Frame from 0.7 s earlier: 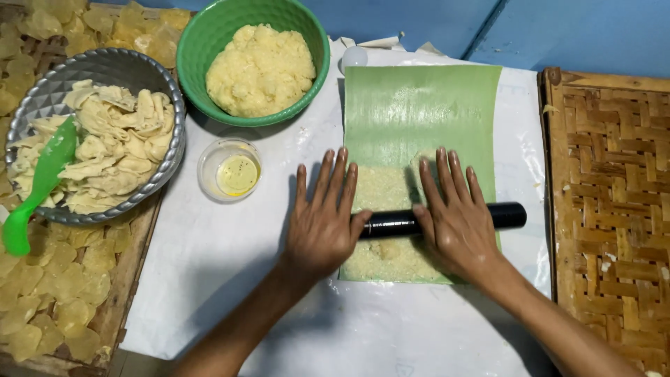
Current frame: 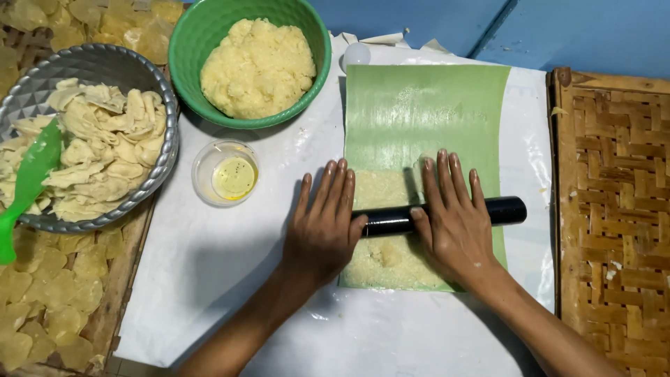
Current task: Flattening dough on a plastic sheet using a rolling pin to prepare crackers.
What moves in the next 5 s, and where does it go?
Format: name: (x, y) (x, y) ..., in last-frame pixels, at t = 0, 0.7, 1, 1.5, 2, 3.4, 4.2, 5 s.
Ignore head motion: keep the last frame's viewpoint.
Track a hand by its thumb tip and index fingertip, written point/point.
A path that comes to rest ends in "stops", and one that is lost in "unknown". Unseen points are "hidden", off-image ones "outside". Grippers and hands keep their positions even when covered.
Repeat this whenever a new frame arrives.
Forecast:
black rolling pin: (412, 219) (414, 232) (405, 256) (400, 235) (399, 251) (391, 229) (387, 250) (393, 240)
left hand: (371, 219)/(352, 172) (363, 256)/(355, 222) (349, 274)/(349, 241) (352, 206)/(337, 161) (332, 273)/(348, 243) (369, 222)/(353, 178) (366, 274)/(349, 225) (364, 206)/(339, 162)
right hand: (411, 206)/(423, 160) (425, 244)/(430, 199) (424, 266)/(425, 224) (418, 208)/(424, 164) (433, 268)/(433, 230) (413, 214)/(420, 168) (416, 259)/(419, 218) (423, 208)/(437, 168)

